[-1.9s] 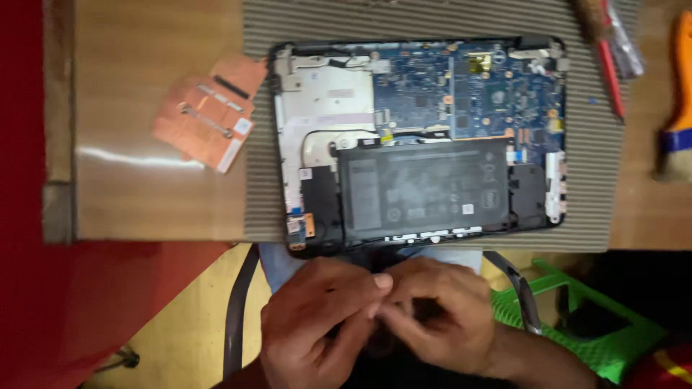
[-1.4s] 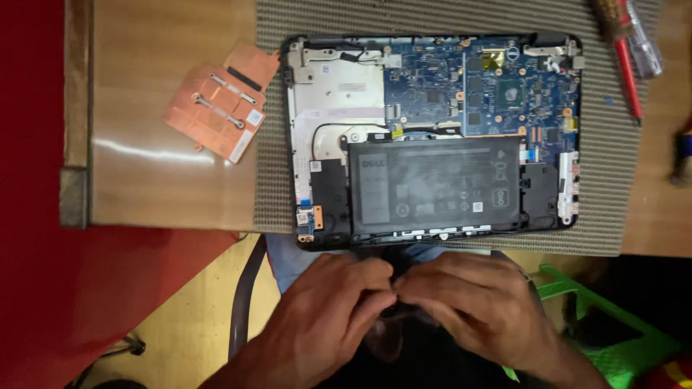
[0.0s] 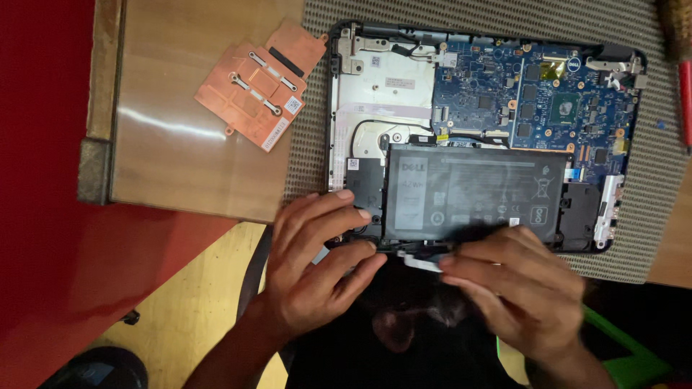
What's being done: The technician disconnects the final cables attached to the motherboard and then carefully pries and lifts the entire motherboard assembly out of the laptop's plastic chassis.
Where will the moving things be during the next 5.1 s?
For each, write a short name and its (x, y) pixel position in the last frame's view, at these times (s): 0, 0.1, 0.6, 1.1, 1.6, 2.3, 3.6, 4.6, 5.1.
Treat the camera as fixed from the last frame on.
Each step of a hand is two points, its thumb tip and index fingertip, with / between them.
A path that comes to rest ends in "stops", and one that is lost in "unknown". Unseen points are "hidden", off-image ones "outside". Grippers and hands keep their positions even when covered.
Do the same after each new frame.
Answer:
small silver metal bracket: (422, 263) (452, 257) (563, 241) (492, 266) (439, 262) (426, 251) hidden (501, 308) (496, 259)
left hand: (384, 257)/(372, 258) (385, 256)/(372, 257) (386, 256)/(379, 254) (400, 259)/(379, 255) (396, 257)/(379, 250) (397, 249)/(404, 255) (436, 266)/(437, 262) (481, 340)/(496, 323) (475, 260)/(480, 247)
right hand: (452, 288)/(446, 273) (477, 279)/(477, 267) (581, 259)/(598, 250) (516, 283)/(515, 276) (467, 277)/(462, 268) (466, 276)/(447, 259) (494, 279)/(498, 269) (519, 328)/(506, 315) (527, 279)/(513, 264)

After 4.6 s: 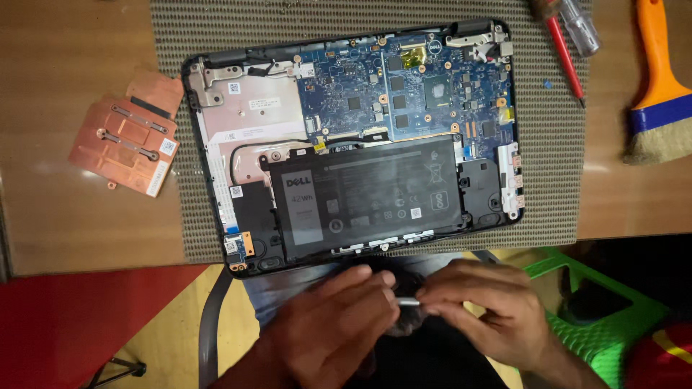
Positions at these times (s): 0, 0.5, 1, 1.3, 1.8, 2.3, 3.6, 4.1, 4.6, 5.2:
small silver metal bracket: (408, 301) (395, 253) (411, 258) (418, 276) (421, 246) (429, 242) (422, 239) (437, 231) (460, 238) (472, 222)
left hand: (381, 340)/(396, 320) (369, 260)/(367, 247) (392, 264)/(387, 263) (403, 282)/(395, 284) (384, 259)/(374, 249) (378, 255)/(374, 247) (408, 261)/(412, 255) (422, 248)/(421, 250) (446, 264)/(445, 257) (465, 262)/(452, 254)
right hand: (431, 317)/(422, 306) (425, 267)/(412, 255) (434, 277)/(431, 256) (447, 289)/(442, 277) (440, 258)/(439, 240) (449, 255)/(450, 237) (444, 248)/(442, 237) (482, 239)/(494, 231) stops

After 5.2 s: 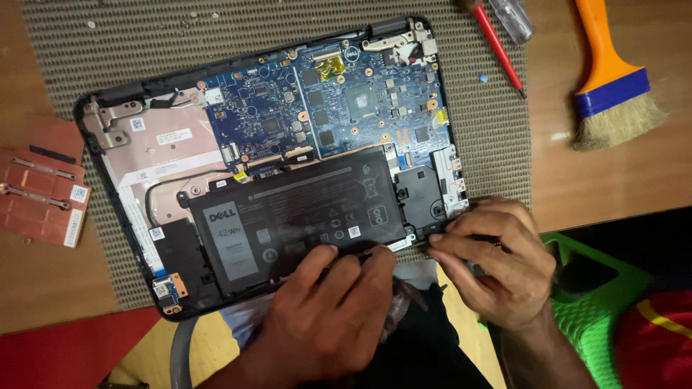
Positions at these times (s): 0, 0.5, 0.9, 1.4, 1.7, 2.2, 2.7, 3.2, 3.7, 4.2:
small silver metal bracket: (399, 245) (399, 245) (398, 246) (390, 248) (386, 251) (402, 252) (395, 260) (372, 255) (438, 187) (435, 200)
left hand: (388, 293)/(385, 278) (390, 279)/(383, 273) (378, 274)/(382, 263) (379, 264)/(372, 253) (363, 281)/(369, 268) (385, 271)/(386, 264) (377, 271)/(375, 259) (352, 268)/(351, 268) (320, 267)/(296, 245) (319, 274)/(309, 220)
right hand: (426, 255)/(437, 248) (419, 268)/(419, 247) (419, 281)/(417, 263) (414, 279)/(415, 252) (407, 277)/(409, 252) (470, 257)/(484, 240) (452, 261)/(460, 235) (393, 254)/(385, 246) (470, 194)/(469, 187) (462, 207)/(465, 201)

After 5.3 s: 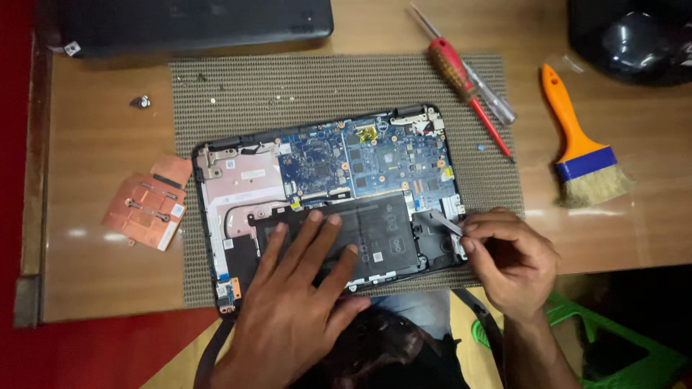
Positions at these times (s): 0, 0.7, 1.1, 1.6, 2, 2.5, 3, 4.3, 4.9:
small silver metal bracket: (447, 223) (421, 192) (405, 157) (413, 132) (399, 131) (410, 146) (401, 158) (383, 181) (388, 184)
left hand: (372, 307)/(355, 261) (363, 300)/(352, 261) (363, 216)/(372, 175) (401, 138)/(412, 116) (393, 134)/(399, 115) (402, 152)/(411, 136) (378, 138)/(396, 119) (369, 184)/(362, 179) (382, 181)/(364, 181)
right hand: (468, 243)/(471, 241) (442, 203)/(447, 203) (426, 166)/(430, 161) (419, 157)/(424, 155) (424, 134)/(423, 126) (414, 159)/(417, 143) (410, 178)/(426, 159) (410, 167)/(404, 162) (414, 192)/(407, 195)

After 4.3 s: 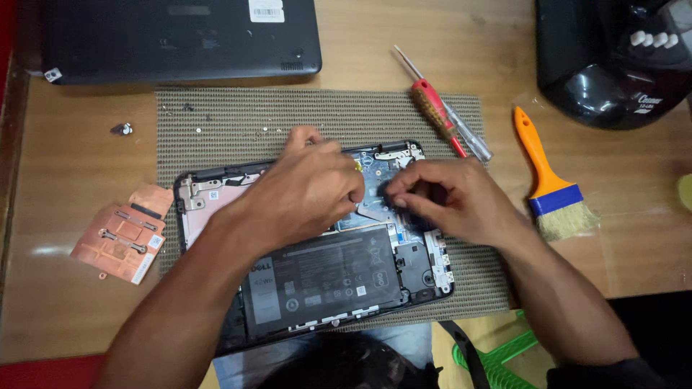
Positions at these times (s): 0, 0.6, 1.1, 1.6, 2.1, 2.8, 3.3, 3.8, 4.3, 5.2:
small silver metal bracket: (369, 213) (373, 217) (373, 212) (380, 208) (376, 211) (372, 224) (377, 216) (393, 198) (398, 222) (391, 228)
left hand: (355, 215)/(348, 210) (368, 213)/(350, 212) (348, 187)/(354, 206) (369, 180)/(374, 191) (363, 212)/(354, 211) (362, 218)/(348, 234) (369, 229)/(358, 221) (381, 217)/(373, 219) (387, 247)/(378, 222) (365, 212)/(361, 215)
right hand: (395, 201)/(390, 197) (399, 228)/(393, 230) (398, 230)/(389, 224) (401, 209)/(396, 204) (397, 228)/(387, 213) (388, 234)/(378, 223) (392, 229)/(390, 212) (398, 207)/(399, 191) (399, 216)/(393, 203) (392, 224)/(385, 205)

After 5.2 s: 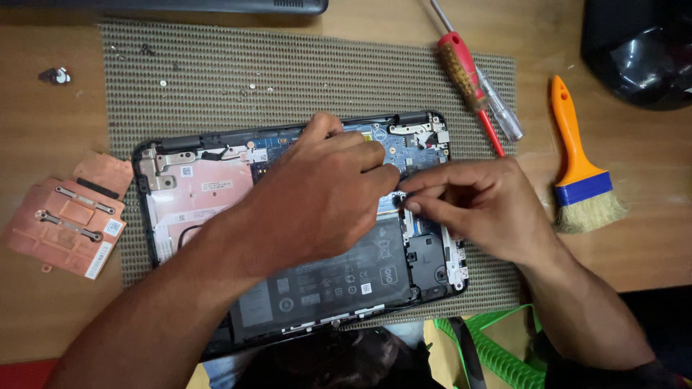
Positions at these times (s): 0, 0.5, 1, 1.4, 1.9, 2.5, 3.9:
small silver metal bracket: (407, 216) (406, 217) (407, 223) (408, 224) (410, 223) (415, 228) (530, 89)
left hand: (377, 197)/(372, 201) (372, 196)/(368, 201) (373, 206)/(375, 198) (378, 219)/(397, 215) (377, 221)/(376, 217) (385, 203)/(387, 197) unknown
right hand: (408, 212)/(400, 189) (404, 213)/(394, 195) (400, 221)/(403, 201) (406, 219)/(429, 205) (408, 231)/(406, 195) (417, 219)/(419, 210) (518, 112)/(517, 92)

